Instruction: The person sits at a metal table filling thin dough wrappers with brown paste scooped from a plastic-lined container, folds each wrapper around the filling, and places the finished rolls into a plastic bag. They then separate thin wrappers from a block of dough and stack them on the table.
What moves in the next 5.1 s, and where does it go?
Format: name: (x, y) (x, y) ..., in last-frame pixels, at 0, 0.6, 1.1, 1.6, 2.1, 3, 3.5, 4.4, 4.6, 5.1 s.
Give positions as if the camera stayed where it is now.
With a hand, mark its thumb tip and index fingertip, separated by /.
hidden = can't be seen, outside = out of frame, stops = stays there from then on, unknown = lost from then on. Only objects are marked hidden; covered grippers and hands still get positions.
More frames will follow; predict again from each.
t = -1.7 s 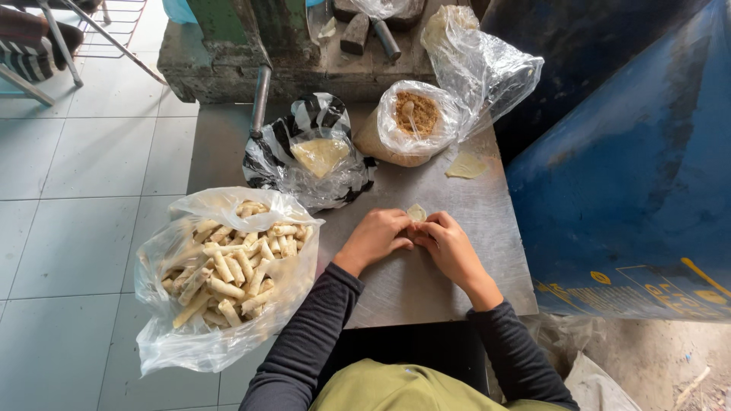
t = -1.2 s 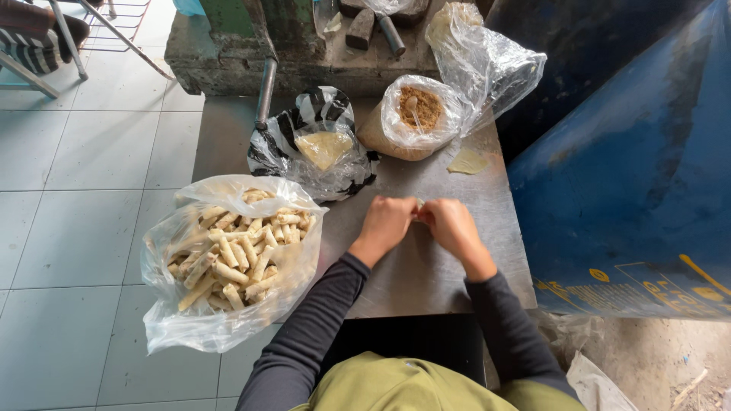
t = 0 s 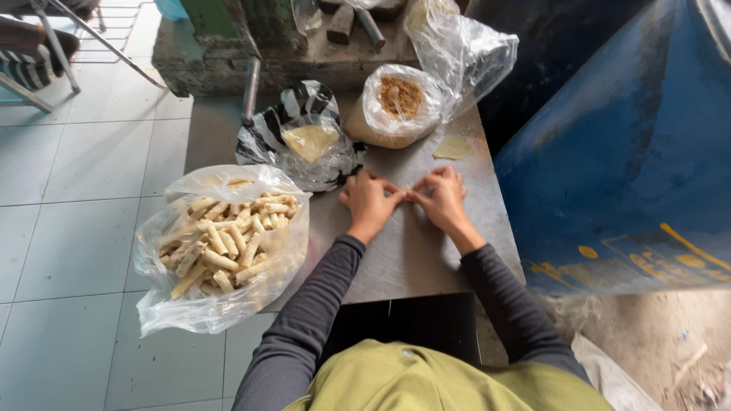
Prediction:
small rolled dough wrapper: (405, 194) (410, 195) (414, 175) hidden hidden hidden hidden hidden hidden hidden
thin triangular dough wrapper: (452, 148) (452, 148) (452, 143) (472, 115) (399, 170) (386, 163) (378, 163) (387, 174) stops
clear plastic spoon: (396, 99) (396, 99) (396, 99) (396, 99) (396, 99) (389, 77) (406, 80) (409, 192) (409, 202) (417, 203)
left hand: (402, 193)/(396, 193) (404, 196)/(399, 193) (419, 178)/(410, 169) (264, 225)/(255, 220) (232, 241)/(212, 233) (372, 165)/(364, 165) (363, 162)/(357, 158) (368, 173)/(364, 168) stops
right hand: (406, 192)/(413, 187) (415, 192)/(421, 188) (452, 139)/(459, 131) (482, 96)/(482, 97) (412, 146)/(412, 134) (372, 40)/(373, 39) (389, 28)/(389, 33) (425, 162)/(420, 161) (420, 179)/(417, 174) (430, 189)/(426, 183)

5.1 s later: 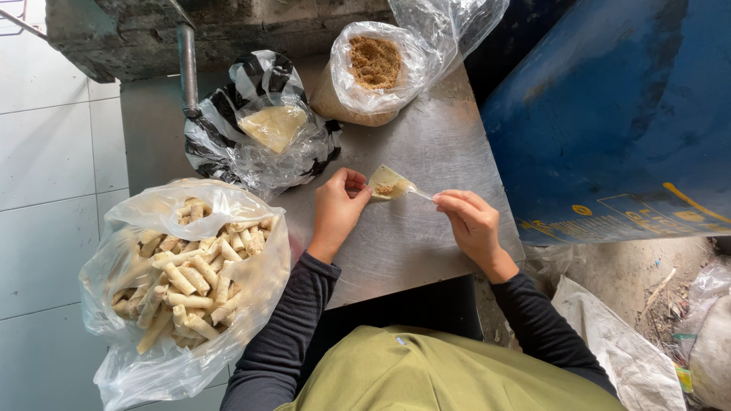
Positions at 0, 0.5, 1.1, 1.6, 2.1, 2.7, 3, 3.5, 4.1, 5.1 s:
clear plastic spoon: (413, 191) (398, 52) (384, 55) (409, 175) (413, 193) (358, 59) stops
right hand: (442, 203)/(437, 197) (418, 42)/(417, 34) (412, 27)/(402, 32) (442, 168)/(435, 167) (438, 208)/(434, 202) (447, 52)/(439, 27) (476, 104)/(448, 80) (458, 89)/(432, 72) (430, 178)/(393, 168) (428, 174)/(418, 163)

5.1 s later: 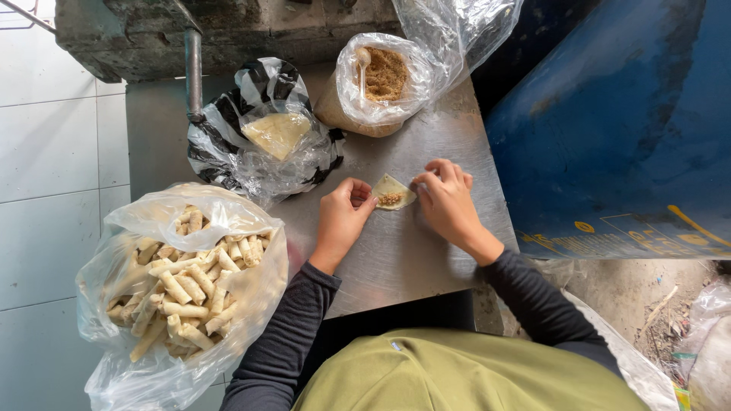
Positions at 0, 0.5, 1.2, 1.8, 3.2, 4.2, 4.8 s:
thin triangular dough wrapper: (392, 194) (397, 194) (391, 192) (399, 211) (393, 193) hidden hidden
stack of pale dough wrappers: (276, 134) (276, 134) (276, 134) (276, 134) (276, 134) (276, 134) (341, 175)
crumpled clear plastic bag: (276, 156) (276, 156) (276, 156) (276, 156) (276, 156) (281, 144) (334, 170)
left hand: (378, 196)/(369, 191) (389, 198)/(386, 190) (385, 208)/(383, 195) (389, 206)/(391, 200) (382, 171)/(367, 171) (259, 217)/(251, 195) (291, 189)/(312, 174)
right hand: (426, 192)/(416, 181) (414, 197)/(417, 193) (401, 212)/(389, 198) (407, 199)/(405, 197) (394, 173)/(403, 164) (280, 210)/(282, 207) (352, 183)/(328, 162)

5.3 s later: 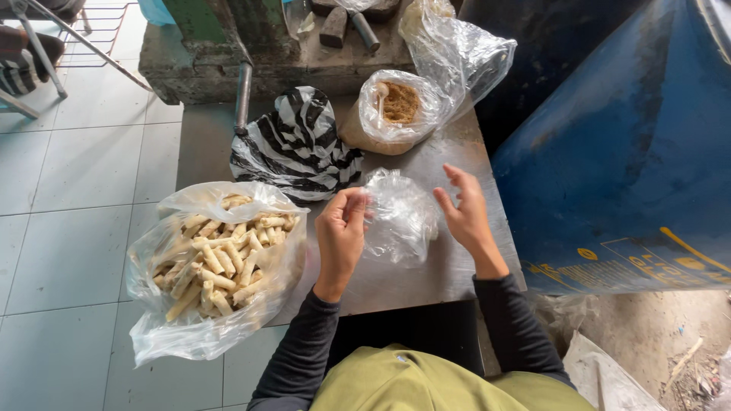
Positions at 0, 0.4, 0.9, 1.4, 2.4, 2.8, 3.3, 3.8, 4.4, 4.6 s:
stack of pale dough wrappers: (395, 202) (436, 222) (449, 247) (461, 267) (512, 283) (474, 231) (441, 202) (375, 162) (411, 192) (410, 193)
crumpled clear plastic bag: (396, 215) (461, 220) (511, 300) (505, 306) (293, 123) (270, 122) stops
left hand: (365, 196)/(369, 195) (503, 254)/(506, 226) (475, 284)/(477, 266) (464, 237)/(467, 238) (370, 151)/(338, 124) (482, 206)/(453, 177) (416, 197)/(404, 183) (373, 155)/(376, 146) (396, 167)/(420, 174) (399, 176)/(415, 178)
right hand: (438, 188)/(442, 168) (480, 253)/(471, 236) (482, 263)/(483, 249) (461, 296)/(486, 251) (581, 277)/(525, 266) (513, 199)/(468, 206) (446, 198)/(439, 176) (404, 219)/(386, 210) (420, 196)/(420, 183) (425, 176)/(423, 174)

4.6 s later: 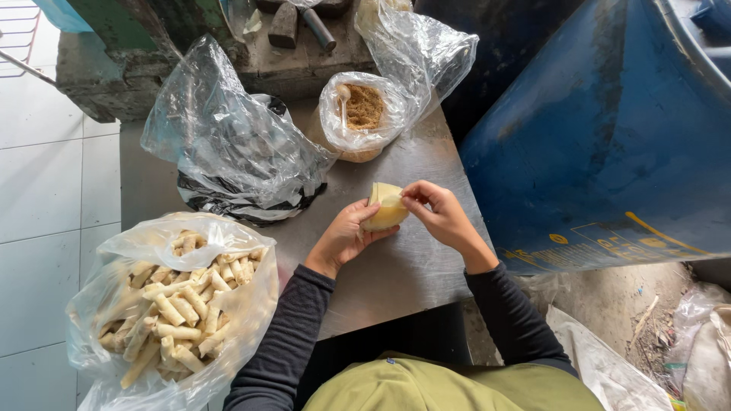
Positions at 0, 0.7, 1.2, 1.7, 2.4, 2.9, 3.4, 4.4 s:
stack of pale dough wrappers: (386, 207) (382, 196) (376, 183) (378, 186) (383, 190) stops
thin dough wrapper: hidden (416, 151) (411, 127) (412, 130) (411, 130) (411, 130) hidden hidden
thin dough wrapper: hidden hidden hidden hidden (389, 177) (428, 134) (416, 132) (417, 134)
left hand: (375, 201)/(392, 200) (379, 193)/(386, 192) (373, 180)/(380, 179) (358, 170)/(379, 178) (373, 179)/(389, 182) stops
right hand: (404, 201)/(401, 199) (429, 143)/(424, 143) (417, 146)/(408, 140) (411, 150)/(405, 140) (396, 177)/(394, 178) (431, 132)/(427, 128) (420, 150)/(411, 144) (395, 177)/(389, 179)

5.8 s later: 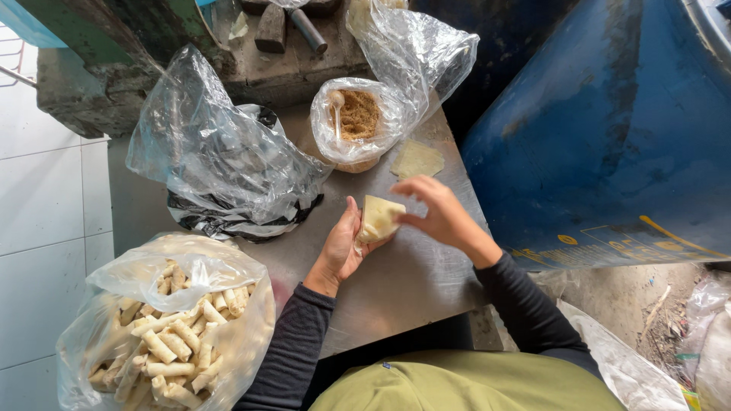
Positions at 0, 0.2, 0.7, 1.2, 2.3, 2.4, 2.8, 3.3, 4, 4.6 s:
stack of pale dough wrappers: (379, 220) (378, 217) (379, 220) (382, 224) (376, 225) (378, 225) (387, 229) (386, 223) (386, 228) (389, 232)
thin dough wrapper: hidden hidden (387, 219) (422, 162) (414, 168) (414, 168) (414, 168) hidden hidden hidden
thin dough wrapper: hidden hidden hidden hidden hidden hidden (401, 204) (419, 167) (422, 172) (422, 172)
left hand: (349, 198)/(388, 206) (351, 200)/(388, 207) (379, 220)/(391, 215) (375, 220)/(388, 218) (367, 213)/(392, 217) (377, 223)/(393, 219) (384, 231)/(393, 224) (381, 224)/(391, 219) (357, 205)/(400, 215) (389, 230)/(400, 220)
right hand: (397, 216)/(396, 192) (384, 237)/(384, 222) (388, 231)/(391, 222) (431, 163)/(427, 157) (388, 236)/(384, 231) (390, 233)/(387, 229) (412, 199)/(407, 198) (431, 190)/(422, 184) (396, 246)/(391, 231) (411, 213)/(403, 214)

